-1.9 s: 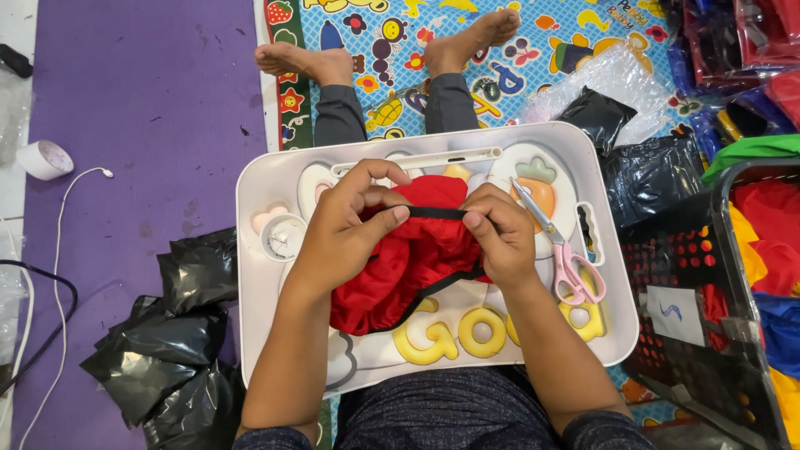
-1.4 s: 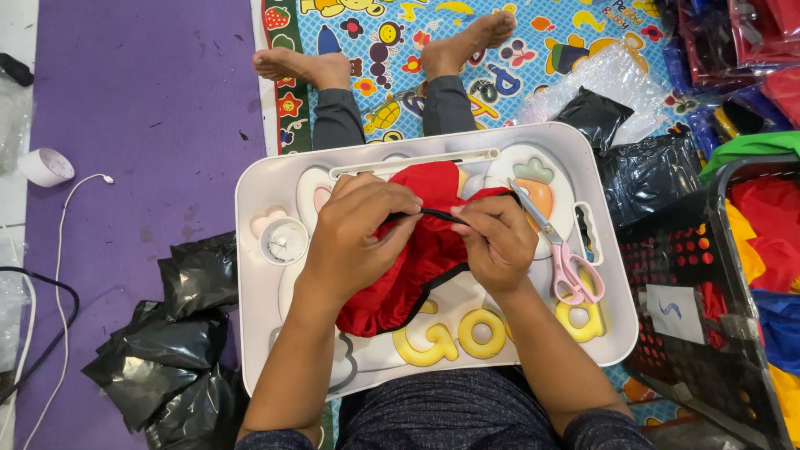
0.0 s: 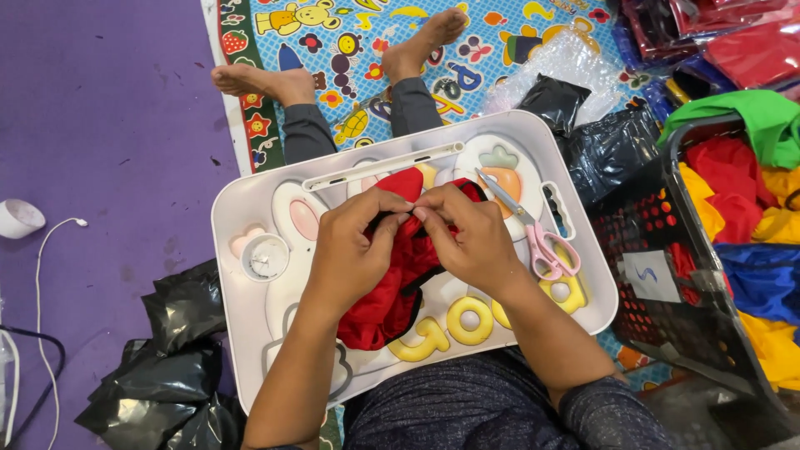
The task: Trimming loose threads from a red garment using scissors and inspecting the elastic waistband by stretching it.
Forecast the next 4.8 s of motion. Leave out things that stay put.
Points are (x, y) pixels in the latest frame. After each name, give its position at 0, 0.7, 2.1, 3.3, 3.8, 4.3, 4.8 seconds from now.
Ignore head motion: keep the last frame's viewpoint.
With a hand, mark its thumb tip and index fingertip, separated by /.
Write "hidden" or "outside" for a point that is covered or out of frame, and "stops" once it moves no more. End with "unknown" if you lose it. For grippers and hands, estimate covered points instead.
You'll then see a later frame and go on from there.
red garment with black trim: (402, 262) (391, 267) (379, 286) (382, 288) stops
pink-handled scissors: (530, 226) (526, 228) (491, 276) (504, 267) (487, 275) (493, 268) (497, 273)
left hand: (401, 215)/(411, 211) (393, 207)/(394, 197) (393, 230)/(381, 210) (397, 236)/(376, 206) (403, 240)/(381, 207) stops
right hand: (422, 210)/(419, 213) (533, 230)/(542, 227) (492, 340)/(497, 299) (498, 337)/(507, 294) (486, 336)/(492, 296) (503, 317)/(508, 291) (498, 329)/(515, 292)

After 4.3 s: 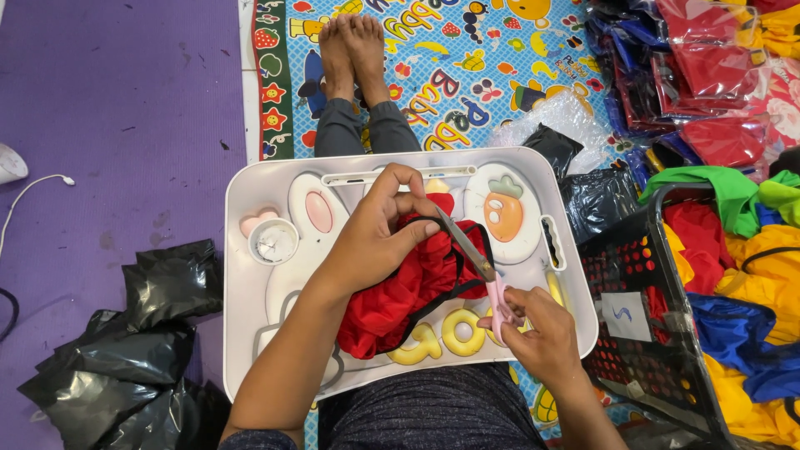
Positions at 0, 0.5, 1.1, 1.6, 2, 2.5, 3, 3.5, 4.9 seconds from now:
pink-handled scissors: (491, 278) (496, 281) (513, 273) (496, 287) (496, 290) (511, 281) (503, 285) (511, 277) (509, 276)
right hand: (494, 324)/(503, 299) (491, 334)/(510, 300) (503, 326)/(514, 302) (489, 341)/(507, 303) (498, 344)/(503, 309) (498, 340)/(513, 304) (504, 337)/(518, 303) (508, 329)/(511, 304) (524, 314)/(530, 295)

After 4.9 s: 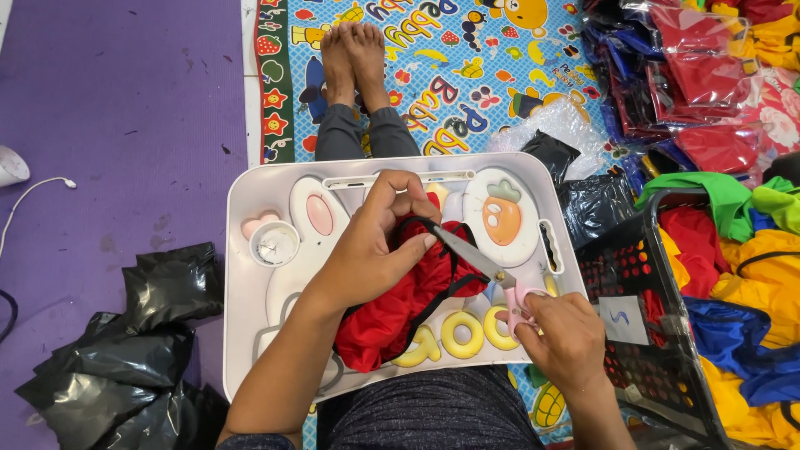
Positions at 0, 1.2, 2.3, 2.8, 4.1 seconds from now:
right hand: (519, 317)/(525, 299) (521, 320)/(526, 299) (523, 319)/(528, 299) (505, 331)/(522, 303) (526, 314)/(534, 302)

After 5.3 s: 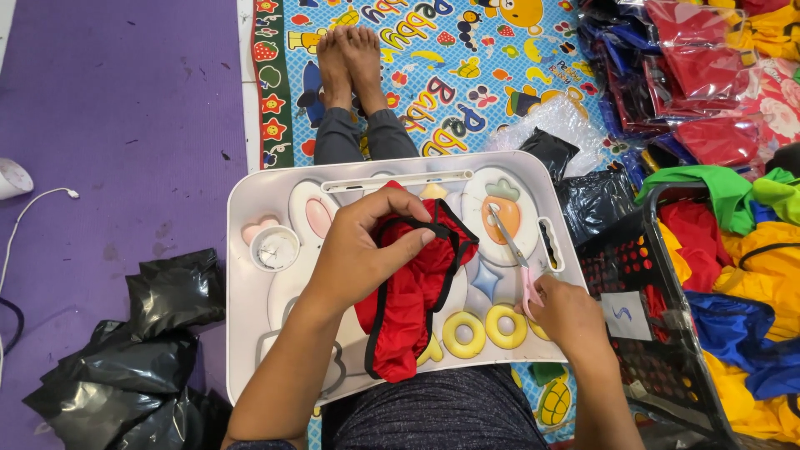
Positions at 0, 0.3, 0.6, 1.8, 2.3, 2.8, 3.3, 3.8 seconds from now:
red garment with black trim: (410, 283) (413, 282) (411, 281) (424, 286) (423, 286) (413, 296) (407, 308) (409, 306)
pink-handled scissors: (521, 261) (522, 261) (502, 211) (502, 211) (502, 211) (502, 211) hidden hidden
left hand: (427, 237)/(427, 216) (433, 238)/(439, 225) (434, 236)/(447, 225) (456, 248)/(462, 238) (463, 244)/(462, 232) (460, 245)/(454, 234) (459, 235)/(463, 240) (458, 236)/(460, 242)
right hand: (532, 305)/(538, 293) (527, 307)/(535, 292) (525, 288)/(536, 271) (481, 235)/(485, 239) (479, 233)/(479, 230) (477, 233)/(474, 226) (470, 229)/(470, 233) (480, 225)/(478, 230)

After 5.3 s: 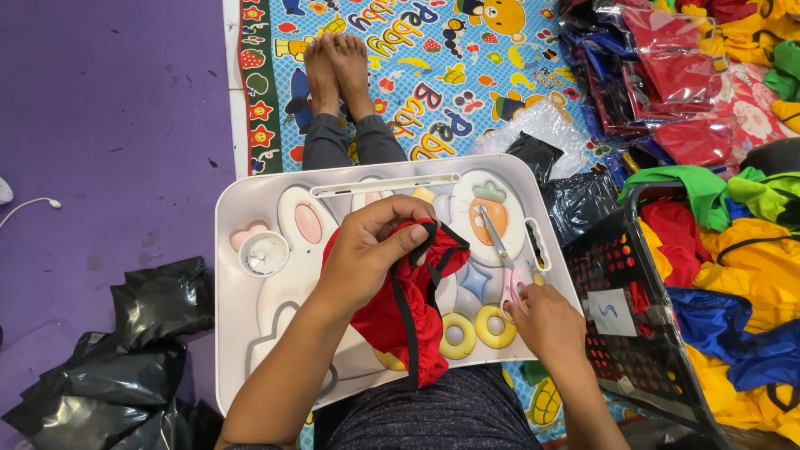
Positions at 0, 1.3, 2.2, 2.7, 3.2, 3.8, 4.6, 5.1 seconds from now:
red garment with black trim: (402, 294) (403, 310) (400, 308) (380, 303) (385, 293) (389, 300) (394, 297) (399, 299)
pink-handled scissors: (506, 261) (489, 283) (514, 278) (506, 286) (494, 288) (482, 299) (490, 289) (500, 287)
left hand: (425, 235)/(430, 226) (417, 239)/(426, 232) (415, 238)/(423, 234) (414, 233)/(411, 221) (411, 231)/(414, 222) (415, 241)/(420, 229) (423, 239)/(420, 231) (416, 239)/(413, 227)
right hand: (511, 304)/(525, 298) (501, 335)/(505, 303) (501, 337)/(512, 305) (502, 349)/(507, 313) (497, 360)/(495, 325) (489, 362)/(485, 334) (487, 357)/(485, 329) (500, 349)/(507, 311)

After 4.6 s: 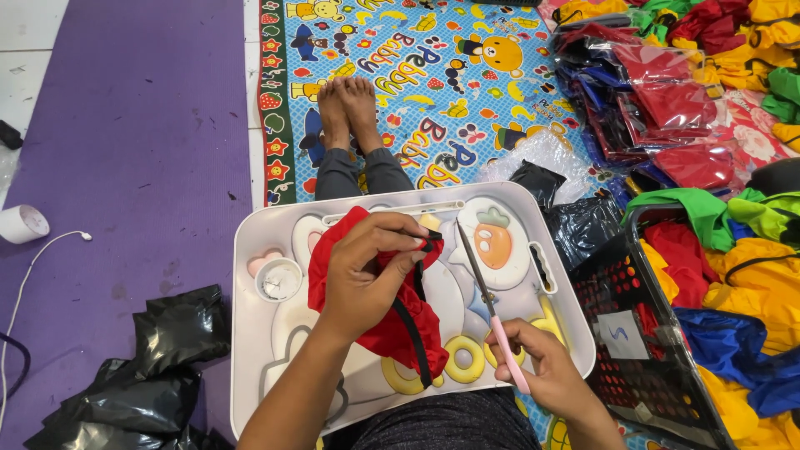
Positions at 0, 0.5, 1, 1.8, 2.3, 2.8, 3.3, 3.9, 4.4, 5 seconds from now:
red garment with black trim: (395, 312) (400, 314) (406, 324) (403, 328) (399, 331) (400, 332) (397, 331) (397, 332) (384, 323) (395, 316)
pink-handled scissors: (490, 307) (500, 305) (497, 300) (503, 295) (511, 293) (498, 299) (511, 291) (491, 295) (498, 297) (493, 305)
right hand: (490, 376)/(488, 349) (503, 368)/(508, 330) (514, 351)/(515, 320) (516, 335)/(524, 315) (517, 333)/(528, 316) (516, 339)/(517, 315) (507, 335)/(523, 316) (506, 327)/(508, 309) (495, 346)/(506, 319) (496, 361)/(502, 329)

